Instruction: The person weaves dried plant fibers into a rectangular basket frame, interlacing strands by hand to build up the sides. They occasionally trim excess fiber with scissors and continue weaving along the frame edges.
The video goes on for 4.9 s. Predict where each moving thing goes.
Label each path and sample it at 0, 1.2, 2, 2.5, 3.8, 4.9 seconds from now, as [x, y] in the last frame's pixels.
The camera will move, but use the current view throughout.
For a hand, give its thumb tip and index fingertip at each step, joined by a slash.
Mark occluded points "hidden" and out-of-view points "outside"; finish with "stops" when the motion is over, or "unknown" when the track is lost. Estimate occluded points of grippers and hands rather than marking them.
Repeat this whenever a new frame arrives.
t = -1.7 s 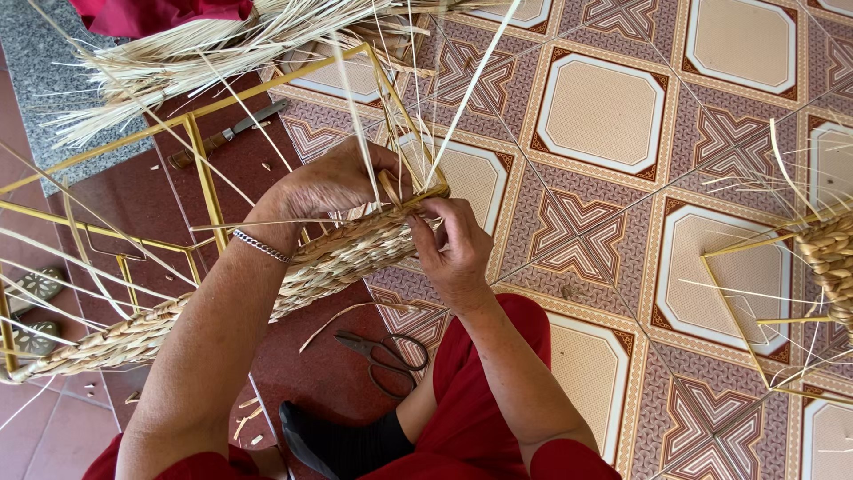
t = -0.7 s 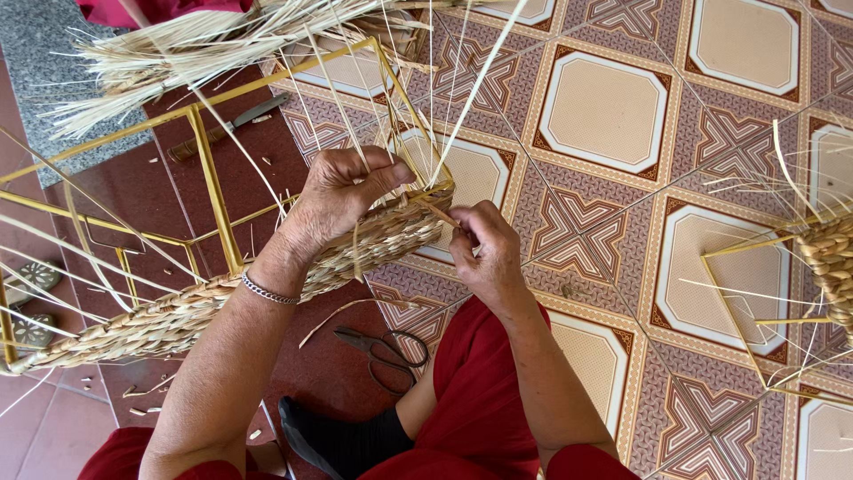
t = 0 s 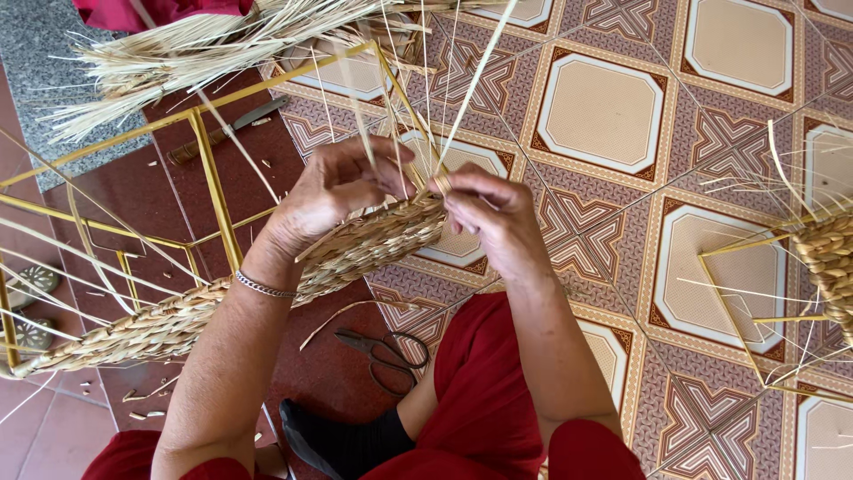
tan fiber weaving strand: [437, 184] [405, 165] [416, 176] [409, 185] [418, 220] [416, 166]
left hand: [383, 189]/[410, 158] [394, 149]/[406, 136] [408, 186]/[416, 164] [409, 194]/[415, 184] [410, 213]/[413, 195] [415, 185]/[414, 178]
right hand: [449, 199]/[438, 191] [434, 219]/[427, 199] [430, 223]/[426, 200] [420, 213]/[424, 199] [430, 252]/[436, 250] [418, 178]/[421, 174]

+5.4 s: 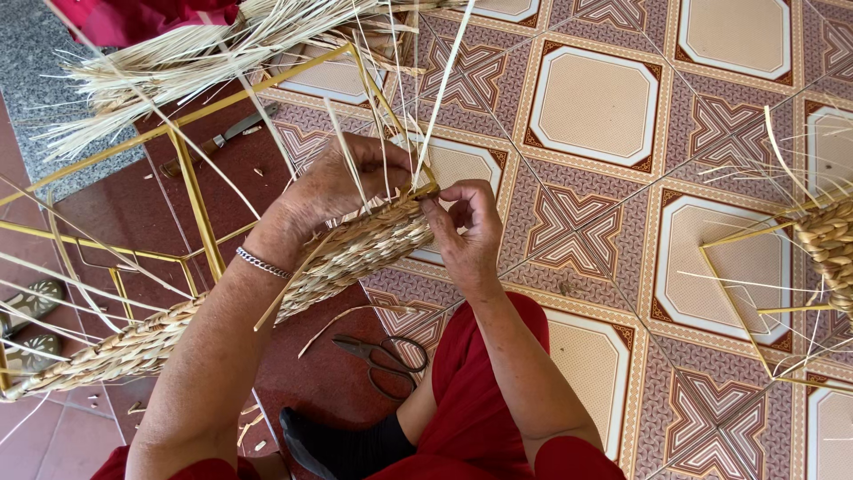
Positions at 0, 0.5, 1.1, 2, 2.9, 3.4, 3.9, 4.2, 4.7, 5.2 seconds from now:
tan fiber weaving strand: [407, 187] [405, 185] [406, 189] [420, 200] [422, 185] [412, 202] [413, 200] [412, 198] [414, 202] [419, 195]
left hand: [406, 183]/[413, 170] [398, 174]/[406, 167] [404, 193]/[408, 189] [420, 191]/[422, 185] [394, 193]/[420, 172] [398, 162]/[408, 153] [398, 177]/[410, 154] [406, 186]/[406, 177] [392, 198]/[415, 172] [412, 197]/[420, 169]
right hand: [429, 202]/[444, 197] [426, 197]/[441, 190] [423, 202]/[441, 195] [437, 205]/[441, 198] [440, 179]/[441, 182] [429, 202]/[430, 184] [434, 196]/[429, 189] [432, 197]/[431, 181] [427, 197]/[427, 196] [420, 169]/[419, 167]

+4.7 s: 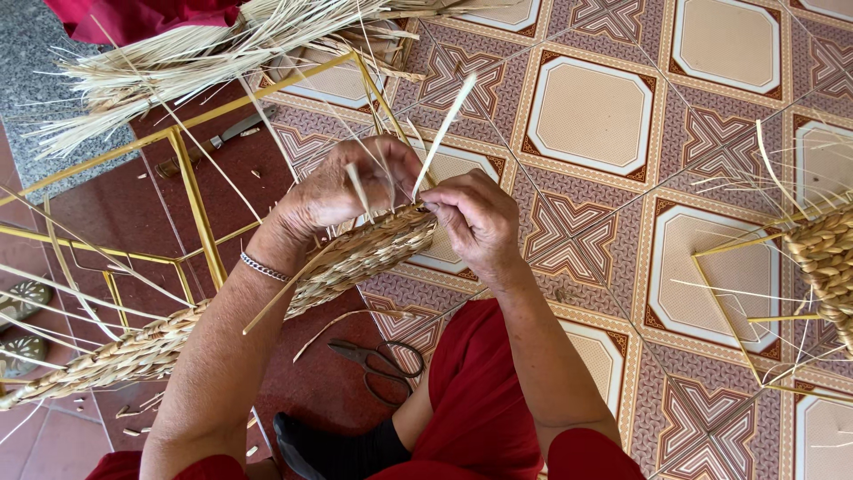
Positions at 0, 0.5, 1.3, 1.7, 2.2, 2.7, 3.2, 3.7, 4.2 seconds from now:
left hand: [395, 199]/[418, 175] [414, 199]/[421, 171] [407, 186]/[420, 175] [408, 191]/[418, 178] [413, 196]/[415, 181] [407, 203]/[417, 193] [418, 198]/[424, 187] [424, 200]/[427, 192] [421, 195]/[423, 195]
right hand: [429, 199]/[429, 198] [422, 172]/[422, 169] [426, 202]/[437, 188] [422, 204]/[437, 188] [422, 207]/[432, 198] [418, 207]/[429, 204] [452, 210]/[450, 217] [454, 194]/[452, 202] [437, 176]/[432, 175]

